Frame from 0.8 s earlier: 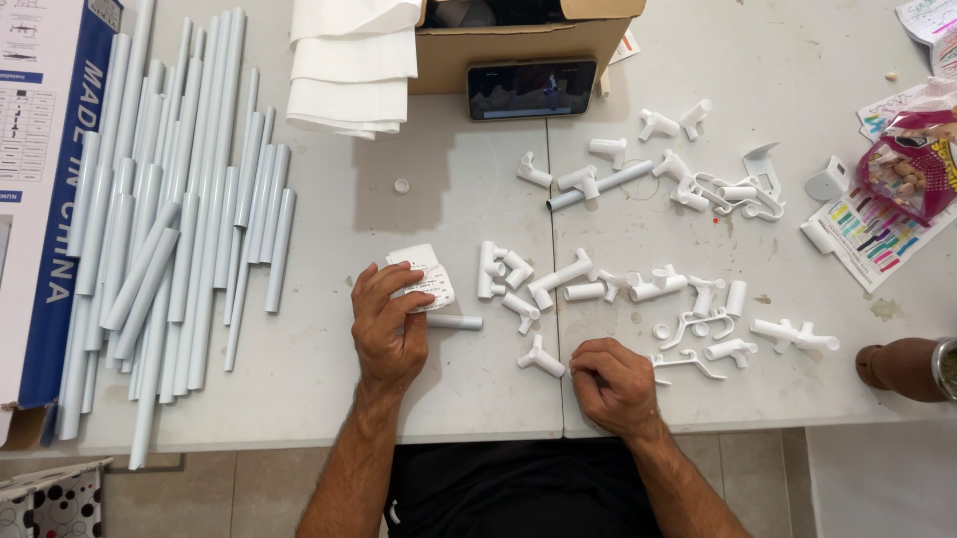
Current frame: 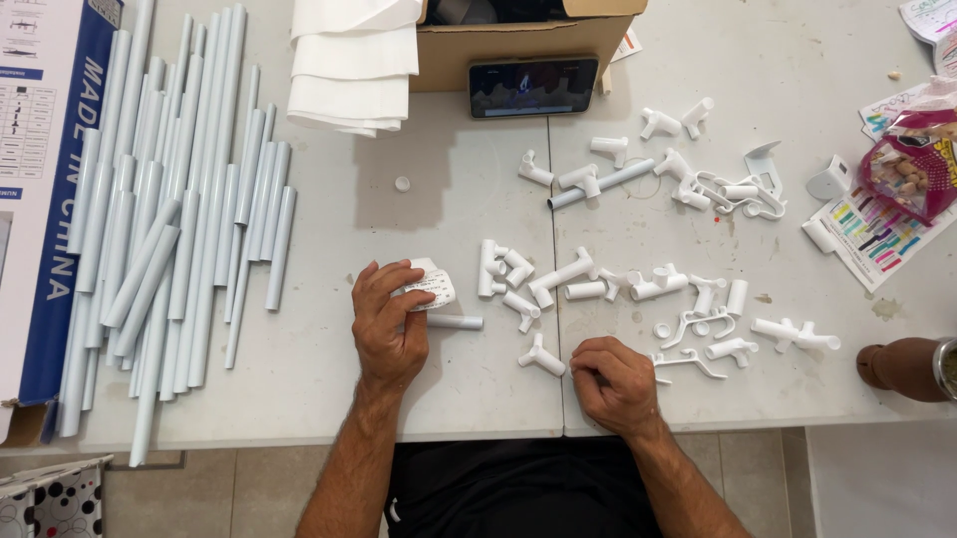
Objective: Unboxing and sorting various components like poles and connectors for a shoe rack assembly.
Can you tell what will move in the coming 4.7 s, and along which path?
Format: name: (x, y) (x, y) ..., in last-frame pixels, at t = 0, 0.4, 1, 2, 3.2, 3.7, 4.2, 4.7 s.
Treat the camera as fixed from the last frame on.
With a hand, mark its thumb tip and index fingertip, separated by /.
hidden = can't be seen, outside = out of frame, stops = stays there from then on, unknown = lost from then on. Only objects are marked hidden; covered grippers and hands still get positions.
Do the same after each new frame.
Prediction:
small white printed paper slip: (426, 282) (422, 277) (434, 297) (651, 85) (645, 63) stops
short pale gray tube: (450, 321) (450, 321) (450, 321) (453, 305) (454, 327) (169, 237) hidden hidden
medium pale gray tube: (603, 184) (603, 184) (603, 184) (603, 184) (541, 267) (147, 243) hidden hidden
left hand: (421, 294)/(433, 303) (421, 294)/(432, 302) (426, 300)/(434, 300) (422, 318)/(424, 298) (468, 343)/(467, 322) (193, 273)/(157, 252) (84, 260)/(62, 234) (482, 380)/(464, 327)
right hand: (576, 358)/(573, 366) (577, 358)/(573, 365) (573, 359)/(573, 364) (673, 57)/(675, 60) (558, 308)/(551, 265) (599, 362)/(603, 334) (667, 378)/(676, 377) (616, 403)/(634, 387)

